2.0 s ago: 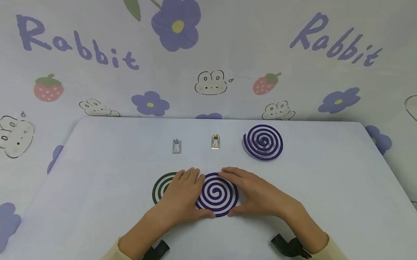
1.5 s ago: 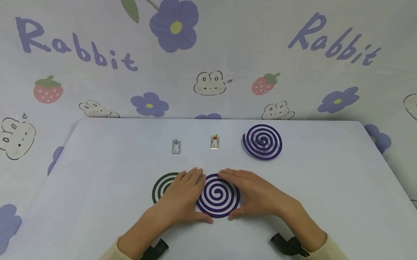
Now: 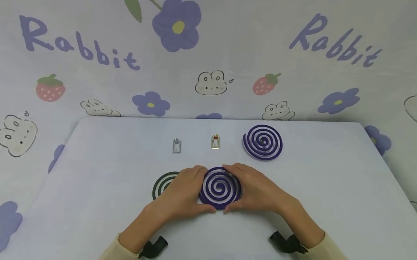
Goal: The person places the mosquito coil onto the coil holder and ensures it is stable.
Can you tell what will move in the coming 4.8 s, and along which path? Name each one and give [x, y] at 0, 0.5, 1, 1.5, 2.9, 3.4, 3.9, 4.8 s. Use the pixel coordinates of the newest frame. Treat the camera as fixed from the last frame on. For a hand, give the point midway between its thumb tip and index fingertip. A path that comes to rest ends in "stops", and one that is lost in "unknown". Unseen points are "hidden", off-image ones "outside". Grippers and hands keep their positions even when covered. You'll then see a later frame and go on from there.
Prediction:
purple spiral mosquito coil: [220, 188] [219, 175] [219, 162] [214, 145] [215, 132] [217, 134] stops
left hand: [216, 184] [215, 172] [214, 160] [210, 144] [211, 123] [213, 126] stops
right hand: [226, 183] [226, 171] [226, 160] [221, 138] [224, 123] stops

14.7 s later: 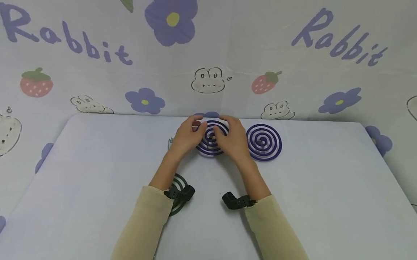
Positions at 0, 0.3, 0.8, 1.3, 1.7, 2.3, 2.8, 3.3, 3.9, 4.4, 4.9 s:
left hand: [208, 121] [204, 118] [200, 125] [191, 127] [187, 143] [168, 168] [168, 182] [167, 189] [168, 194] stops
right hand: [220, 123] [221, 121] [221, 120] [216, 131] [204, 151] [194, 171] [186, 186] [183, 184] stops

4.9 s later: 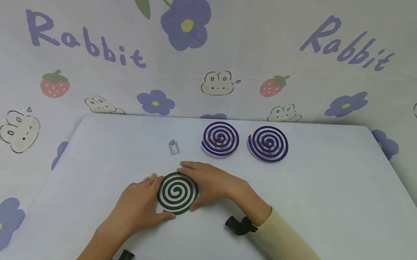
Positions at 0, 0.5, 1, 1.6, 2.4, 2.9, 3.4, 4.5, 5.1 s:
green spiral mosquito coil: [177, 192] [178, 192] [178, 191] [179, 190] [178, 189] [177, 183] [175, 171] [169, 130] [169, 131]
left hand: [176, 191] [176, 191] [176, 192] [176, 190] [177, 191] [177, 183] [175, 171] [167, 127] [166, 124]
right hand: [190, 184] [190, 184] [191, 183] [191, 183] [191, 182] [190, 177] [186, 167] [179, 127] [179, 121]

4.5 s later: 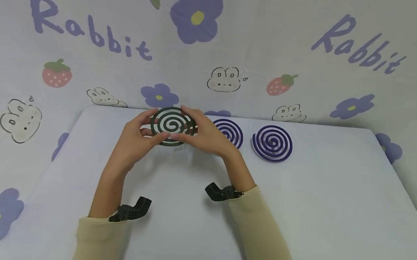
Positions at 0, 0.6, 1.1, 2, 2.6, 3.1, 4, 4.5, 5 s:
green spiral mosquito coil: [173, 126] [174, 127] [174, 130] [175, 133] [175, 136] stops
left hand: [172, 122] [171, 119] [171, 123] [173, 127] [177, 129] [178, 131] [174, 125] [175, 127] [175, 128]

